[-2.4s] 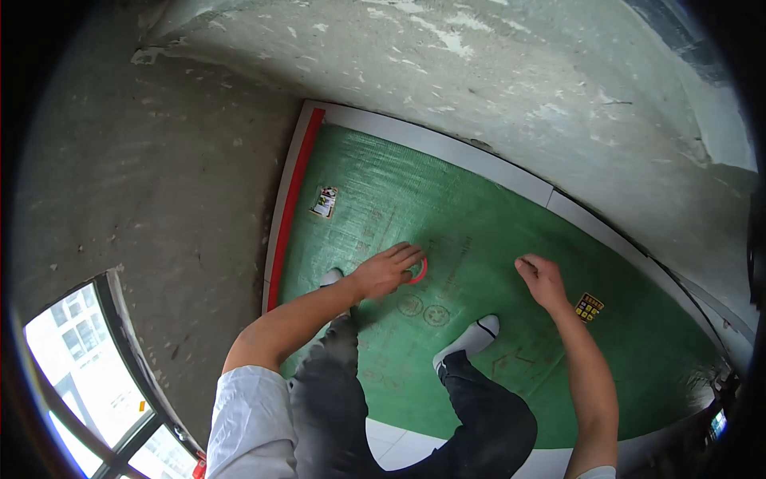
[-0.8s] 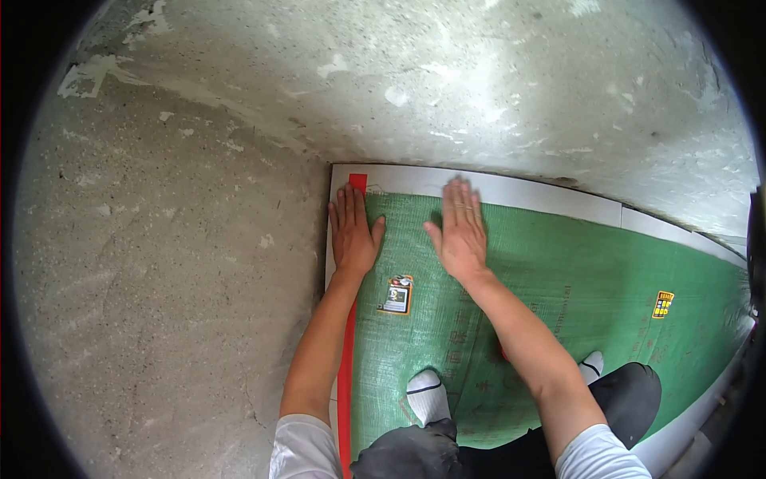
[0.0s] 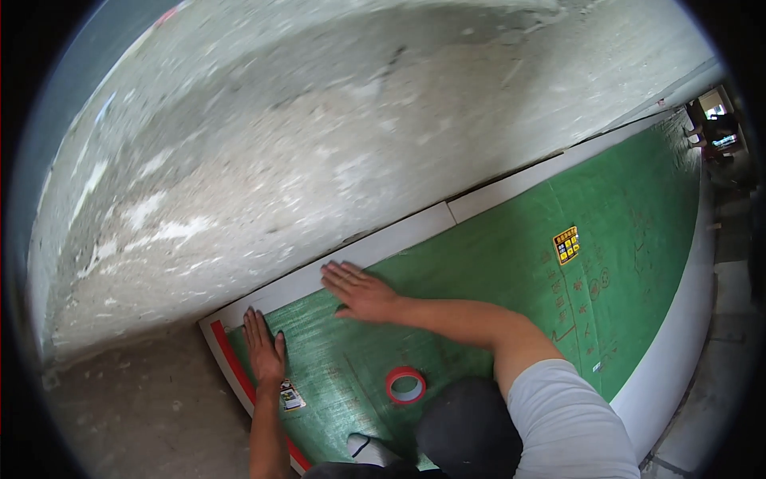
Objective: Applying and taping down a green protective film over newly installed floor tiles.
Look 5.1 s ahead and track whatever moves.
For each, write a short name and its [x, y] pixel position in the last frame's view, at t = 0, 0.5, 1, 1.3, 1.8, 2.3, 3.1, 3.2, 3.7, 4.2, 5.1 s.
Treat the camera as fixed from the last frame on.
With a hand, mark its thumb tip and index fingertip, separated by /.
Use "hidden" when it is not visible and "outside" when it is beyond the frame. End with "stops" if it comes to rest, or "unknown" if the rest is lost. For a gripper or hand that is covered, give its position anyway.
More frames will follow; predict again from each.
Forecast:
left hand: [278, 334]/[255, 312] [273, 332]/[249, 311] [313, 316]/[287, 294] [299, 323]/[273, 303] unknown
right hand: [337, 316]/[324, 278] [434, 269]/[434, 232] [579, 175]/[591, 168] [492, 255]/[486, 222] [525, 226]/[525, 197] [586, 158]/[596, 149] [449, 236]/[457, 205] [517, 205]/[530, 186] [422, 314]/[417, 285] [304, 338]/[290, 304] [567, 178]/[578, 166]

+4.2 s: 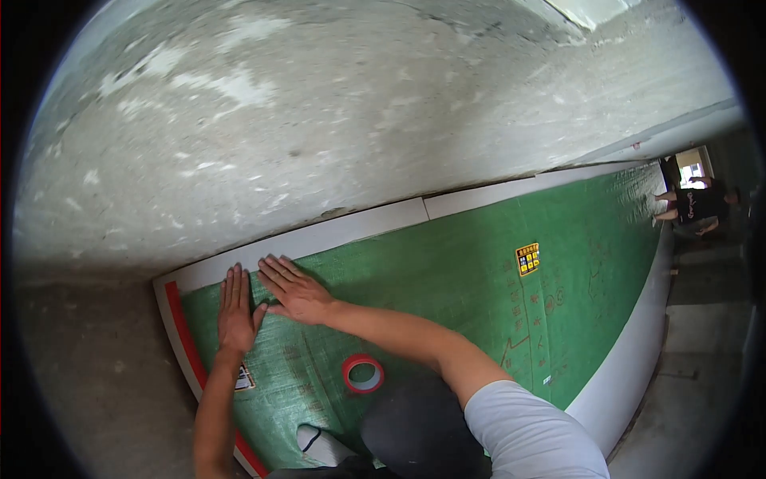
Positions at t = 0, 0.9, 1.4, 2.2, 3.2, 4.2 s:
red tape roll: [363, 374] [363, 374] [363, 374] [363, 374] [363, 374] [308, 351]
left hand: [261, 307]/[242, 272] [248, 289]/[225, 273] [224, 294]/[205, 278] [208, 316]/[192, 293] [289, 373]/[281, 364] [321, 388]/[275, 351]
right hand: [270, 311]/[261, 272] [538, 201]/[549, 191] [515, 208]/[521, 189] [548, 192]/[553, 183] [382, 386]/[367, 382] [327, 375]/[313, 357]

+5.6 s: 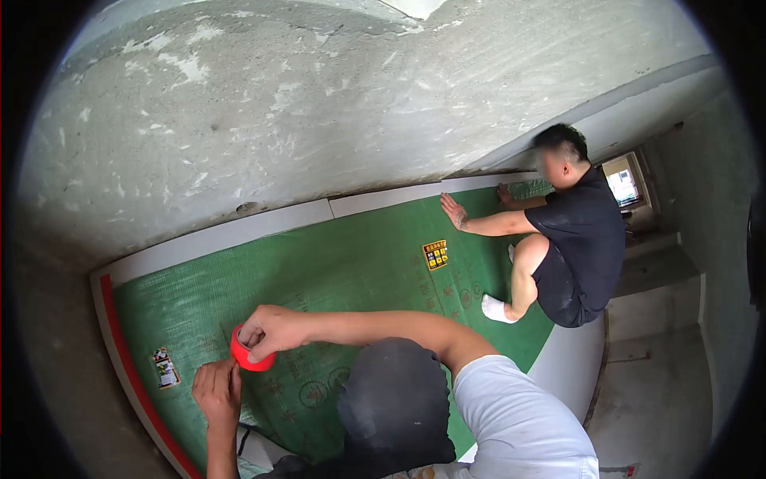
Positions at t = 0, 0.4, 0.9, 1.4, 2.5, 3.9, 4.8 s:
red tape roll: [251, 350] [252, 348] [250, 360] [285, 350] [314, 297] [312, 301] [321, 282]
left hand: [234, 368]/[230, 362] [236, 367]/[231, 365] [236, 373]/[234, 375] [282, 367]/[270, 339] [316, 320]/[305, 292] [309, 322]/[306, 292] [329, 294]/[309, 273]
right hand: [253, 360]/[249, 351] [249, 351]/[240, 339] [262, 375]/[225, 343] [315, 282]/[313, 250] [394, 224]/[392, 207] [397, 217]/[404, 197] [405, 237]/[400, 232]

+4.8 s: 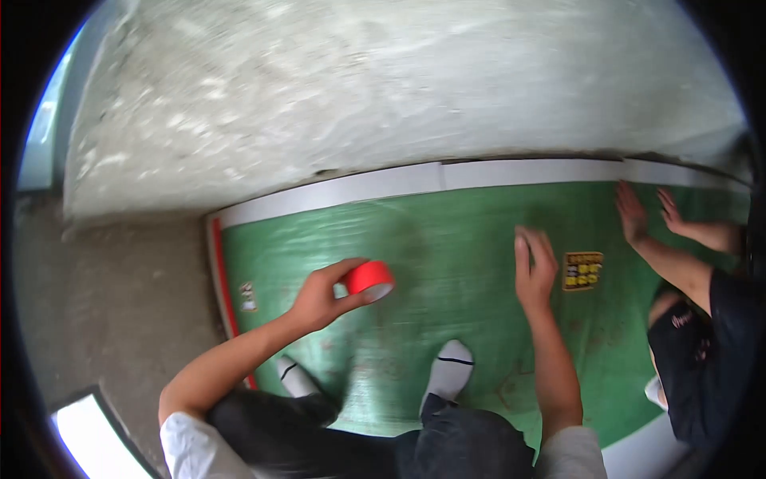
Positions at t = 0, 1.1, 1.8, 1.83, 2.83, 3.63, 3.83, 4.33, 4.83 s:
red tape roll: [370, 281] [384, 288] [330, 261] [331, 261] [313, 263] [341, 234] [307, 215] [305, 211] [301, 209]
left hand: [372, 298]/[365, 265] [358, 288]/[362, 276] [281, 249]/[283, 253] [287, 245]/[288, 248] [278, 256]/[284, 254] [225, 253]/[229, 255] [213, 236]/[214, 236] [218, 229]/[217, 229] [216, 229]/[216, 229]
right hand: [521, 242]/[519, 232] [388, 319]/[391, 305] [329, 284]/[339, 263] [333, 281]/[344, 260] [310, 282]/[321, 266] [324, 247]/[345, 238] [295, 226]/[317, 217] [294, 218]/[314, 210] [291, 216]/[309, 208]

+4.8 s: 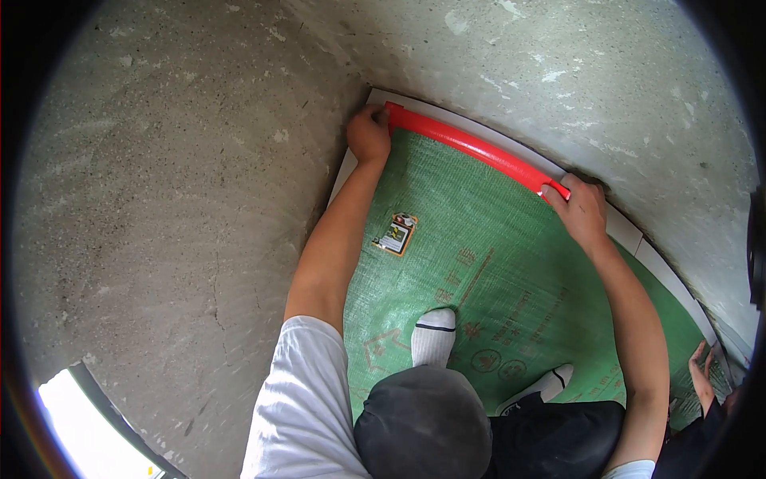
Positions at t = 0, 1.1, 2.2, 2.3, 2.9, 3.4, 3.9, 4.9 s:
red tape roll: [559, 192] [561, 187] [557, 184] [558, 185] [565, 189] [644, 263] [645, 260] [640, 249]
left hand: [385, 111]/[380, 109] [386, 108]/[379, 106] [398, 117]/[387, 113] [403, 121]/[388, 115] [407, 126]/[385, 106] [398, 126]/[376, 106] [395, 124]/[376, 105] unknown
right hand: [545, 189]/[563, 196] [548, 183]/[569, 189] [546, 183]/[566, 187] [545, 183]/[565, 187] [552, 188]/[574, 193] [633, 258]/[645, 260] [636, 254]/[647, 262] [630, 247]/[643, 256]

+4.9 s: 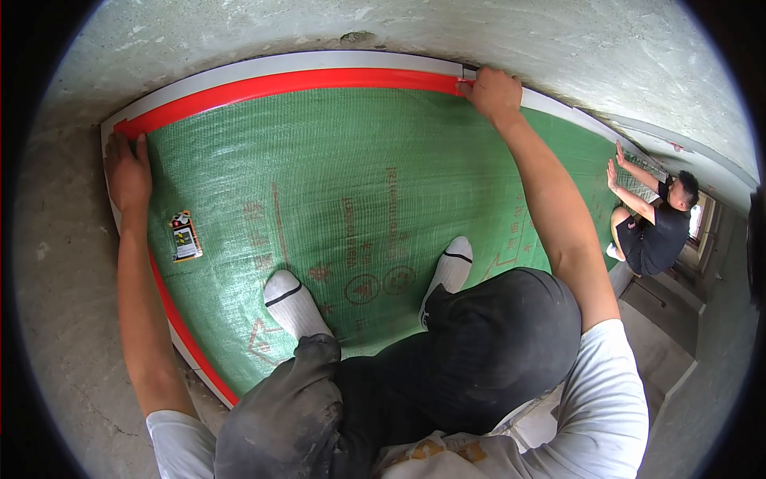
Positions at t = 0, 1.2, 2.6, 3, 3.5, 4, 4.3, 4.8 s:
red tape roll: [472, 83] [468, 87] [463, 91] [457, 90] [460, 94] [439, 90] stops
right hand: [458, 86]/[480, 88] [459, 86]/[481, 86] [455, 90]/[473, 88] [455, 90]/[465, 89] [465, 97]/[475, 85] [473, 308]/[489, 297] [454, 310]/[475, 298] [445, 297]/[464, 285]

